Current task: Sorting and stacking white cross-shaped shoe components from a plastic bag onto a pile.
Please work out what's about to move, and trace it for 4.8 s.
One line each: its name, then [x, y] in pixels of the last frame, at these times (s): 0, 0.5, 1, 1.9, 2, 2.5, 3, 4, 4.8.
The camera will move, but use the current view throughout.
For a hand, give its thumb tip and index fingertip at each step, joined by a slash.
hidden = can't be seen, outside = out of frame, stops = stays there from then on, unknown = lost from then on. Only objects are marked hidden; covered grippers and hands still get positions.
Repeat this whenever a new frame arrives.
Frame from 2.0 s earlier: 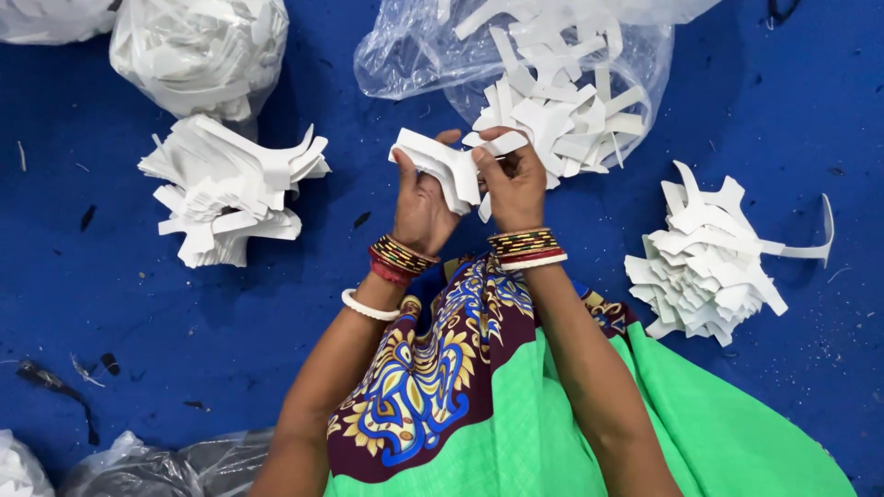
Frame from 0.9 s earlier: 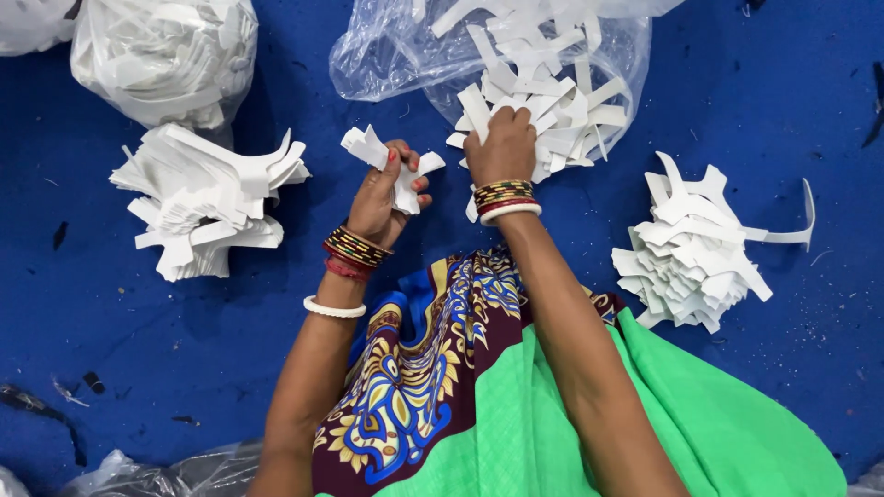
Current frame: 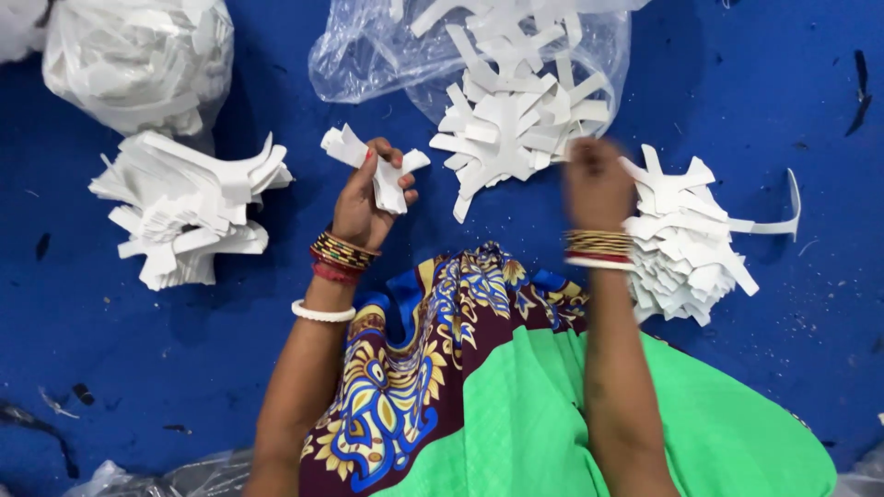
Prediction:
white Y-shaped shoe component: [503, 127] [510, 128] [572, 141] [664, 185] [664, 185] [664, 185] [664, 185] [664, 185] hidden
white Y-shaped shoe component: hidden hidden hidden [509, 114] [509, 114] [514, 113] [546, 118] [469, 79] [469, 79]
white Y-shaped shoe component: hidden hidden hidden hidden hidden hidden hidden [491, 141] [640, 125]
left hand: [370, 153]/[388, 154] [367, 148]/[386, 151] [373, 149]/[392, 151] [374, 151]/[393, 154] [375, 151]/[392, 154] [370, 151]/[390, 153] [386, 152]/[403, 155] [375, 155]/[396, 159] [353, 146]/[374, 153]
right hand: [573, 148]/[580, 147] [503, 184]/[514, 153] [585, 149]/[583, 147] [709, 188]/[721, 180] [677, 166]/[689, 155] [500, 142]/[527, 116] [548, 147]/[554, 143] [477, 143]/[493, 129] [673, 128]/[687, 123]

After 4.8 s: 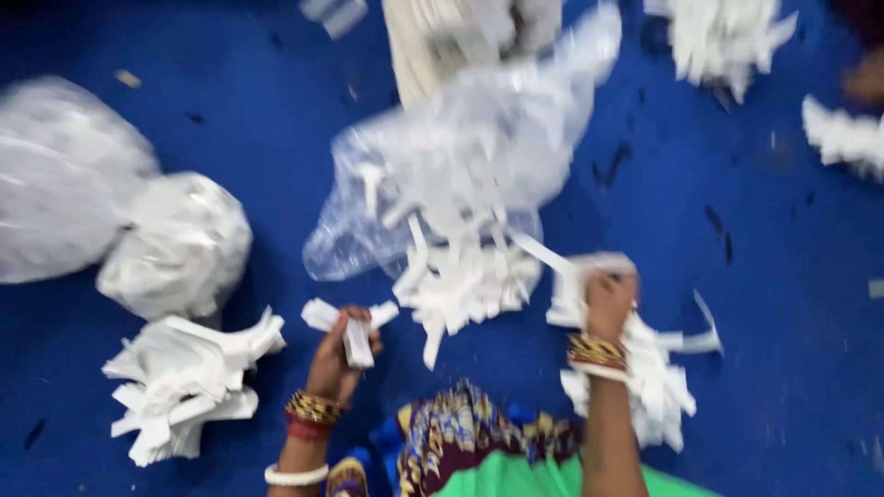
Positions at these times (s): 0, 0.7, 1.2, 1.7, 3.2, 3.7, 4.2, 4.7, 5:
stack of white shoe components: [351, 330] [352, 333] [350, 330] [349, 326] [347, 326] [368, 328] [359, 329] [359, 326] [396, 329]
white Y-shaped shoe component: [570, 272] [601, 309] stops
white Y-shaped shoe component: hidden hidden hidden [457, 284] [469, 285] [442, 301] [370, 326] hidden hidden
white Y-shaped shoe component: hidden hidden hidden hidden hidden hidden [432, 261] [441, 287] [410, 345]
left hand: [341, 315]/[358, 319] [342, 319]/[359, 321] [341, 316]/[356, 318] [340, 311]/[355, 314] [340, 311]/[355, 312] [364, 315]/[383, 309] [347, 317]/[368, 317] [357, 316]/[375, 311] [396, 324]/[419, 313]
right hand: [594, 272]/[603, 268] [454, 308]/[454, 279] [499, 281]/[493, 274] [458, 307]/[463, 299] [460, 303]/[464, 291] [458, 303]/[464, 282] [430, 296]/[418, 264] [438, 285]/[433, 284] [405, 341]/[393, 328]

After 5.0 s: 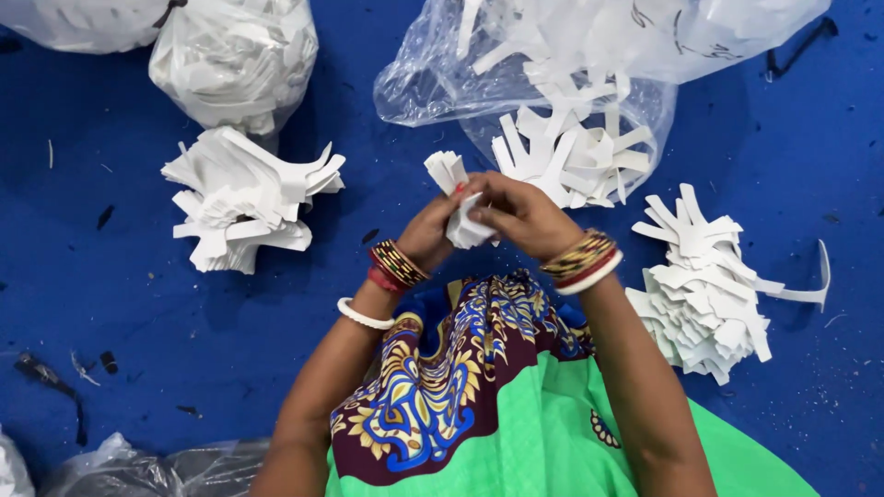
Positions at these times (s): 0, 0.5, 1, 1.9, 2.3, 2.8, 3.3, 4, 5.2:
stack of white shoe components: [456, 196] [447, 201] [418, 184] [410, 183] [404, 182] [402, 186] [421, 191] [415, 187] [415, 185]
white Y-shaped shoe component: hidden hidden [554, 159] [579, 115] [510, 154] [512, 156] [448, 187] [433, 186] hidden
left hand: [458, 190]/[485, 185] [459, 195]/[471, 190] [431, 186]/[431, 172] [426, 188]/[426, 171] [419, 185]/[419, 170] [416, 183]/[417, 171] [429, 190]/[439, 167] [416, 184]/[424, 163] [416, 181]/[420, 170]
right hand: [473, 212]/[461, 194] [472, 201]/[498, 173] [540, 185]/[546, 180] [585, 135]/[593, 128] [555, 212]/[544, 201] [528, 170]/[540, 155] [466, 204]/[470, 199] [623, 190]/[629, 184] [732, 222]/[740, 217]

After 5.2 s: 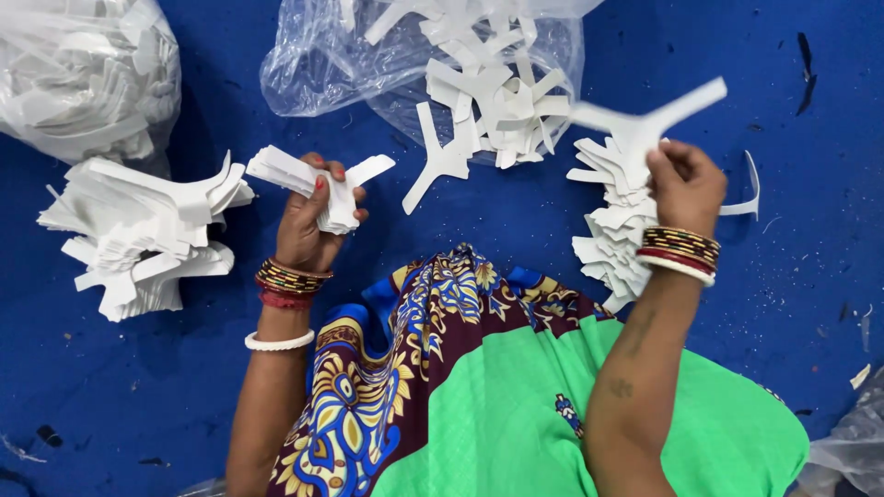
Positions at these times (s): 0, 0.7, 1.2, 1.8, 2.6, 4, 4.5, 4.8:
stack of white shoe components: [320, 184] [318, 182] [343, 179] [337, 180] [340, 189] [322, 185] [353, 202] [337, 201]
white Y-shaped shoe component: [639, 133] [620, 163] stops
white Y-shaped shoe component: [441, 160] [440, 161] [442, 153] [363, 182] [365, 186] hidden hidden hidden
white Y-shaped shoe component: hidden hidden hidden hidden [428, 147] [345, 187] hidden hidden
white Y-shaped shoe component: hidden hidden hidden hidden hidden [469, 153] [403, 200] [368, 201]
left hand: [320, 180]/[322, 166] [322, 176]/[328, 160] [351, 173]/[359, 157] [345, 176]/[355, 150] [356, 187]/[360, 162] [333, 182]/[340, 163] [374, 212]/[389, 177] [360, 210]/[376, 185]
right hand: [653, 155]/[659, 148] [448, 175]/[464, 149] [450, 169]/[463, 158] [358, 224]/[358, 202] [451, 154]/[432, 135] [498, 164]/[505, 137] [401, 180]/[392, 170] [369, 186]/[358, 163]

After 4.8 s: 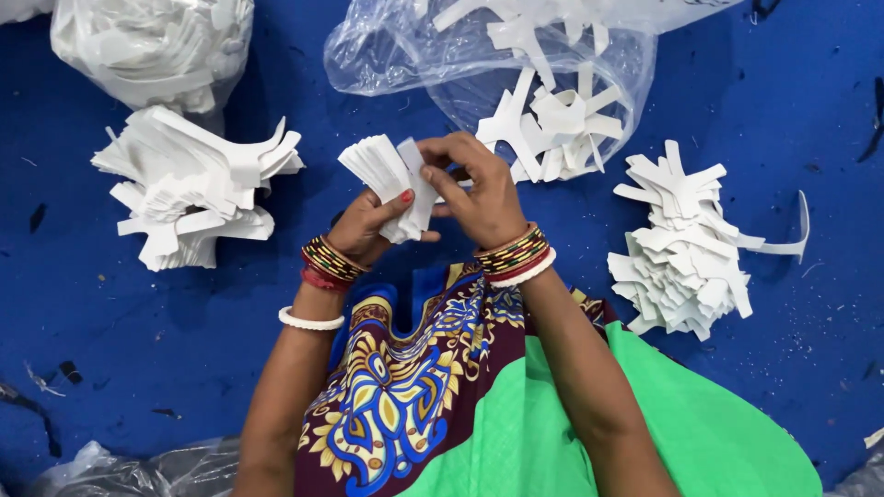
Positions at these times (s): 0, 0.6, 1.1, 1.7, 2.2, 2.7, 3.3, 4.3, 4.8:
stack of white shoe components: [387, 184] [375, 178] [360, 169] [360, 169] [372, 167] [387, 163] [415, 170] [395, 166] [398, 164]
white Y-shaped shoe component: [506, 123] [487, 136] [482, 141] [532, 157] [578, 126] [692, 184] [692, 184] [692, 184] hidden
white Y-shaped shoe component: hidden hidden hidden hidden [541, 140] [541, 140] [544, 153] [413, 174] hidden
white Y-shaped shoe component: hidden hidden hidden hidden [595, 191] [595, 191] hidden [557, 154] [625, 156]
left hand: [409, 196]/[427, 173] [396, 182]/[404, 163] [375, 170]/[377, 152] [378, 167]/[381, 153] [390, 168]/[391, 151] [408, 165]/[405, 149] [434, 175]/[432, 152] [416, 176]/[413, 150] [423, 179]/[416, 152]
right hand: [427, 172]/[420, 148] [507, 128]/[510, 121] [466, 152]/[478, 147] [568, 164]/[563, 150] [604, 150]/[609, 147] [721, 192]/[735, 188] [574, 174]/[577, 162] [520, 146]/[557, 144] [632, 164]/[633, 139]

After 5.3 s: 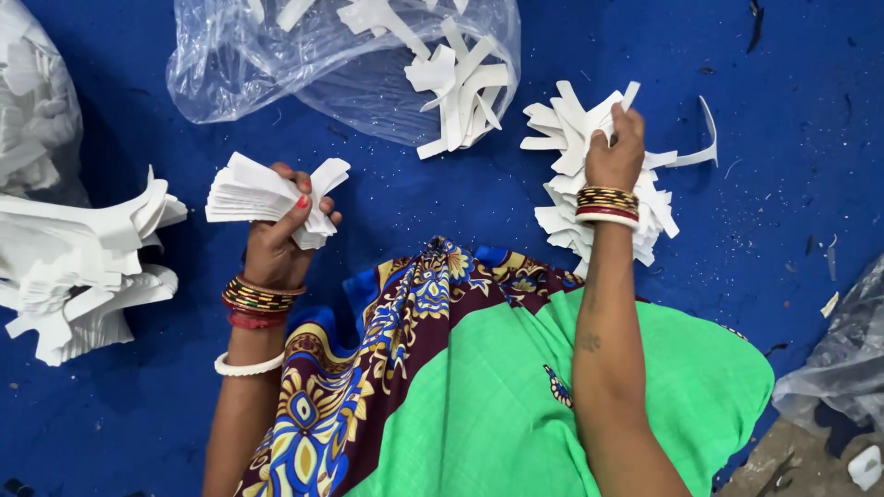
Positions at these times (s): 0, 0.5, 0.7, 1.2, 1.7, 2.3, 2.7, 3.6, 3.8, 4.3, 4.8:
white Y-shaped shoe component: [598, 124] [582, 129] [573, 132] [573, 132] [573, 132] hidden hidden hidden hidden hidden hidden
white Y-shaped shoe component: [442, 76] [442, 76] [437, 79] [412, 131] [421, 139] [571, 126] [571, 126] [571, 126] [571, 126] hidden hidden
white Y-shaped shoe component: hidden hidden hidden hidden [421, 81] [421, 81] [424, 82] [302, 203] [286, 211] [279, 193] [295, 194]
white Y-shaped shoe component: hidden hidden hidden hidden hidden hidden hidden [418, 69] [416, 72] [461, 81] [564, 118]
left hand: [306, 201]/[291, 175] [302, 205]/[287, 175] [297, 206]/[282, 177] [317, 204]/[305, 175] [317, 203]/[310, 171] [317, 202]/[309, 171] [305, 202]/[294, 171] [309, 221]/[315, 168] [280, 192]/[291, 190] [258, 175]/[286, 175] [266, 178]/[293, 176]
right hand: [600, 134]/[621, 99] [545, 108]/[559, 82] [448, 61]/[459, 61] [411, 125]/[396, 85] [421, 134]/[410, 122] [620, 132]/[620, 95] [438, 71]/[459, 64] [360, 116]/[358, 86] [397, 97]/[409, 61] [480, 94]/[493, 78] [550, 111]/[562, 103]

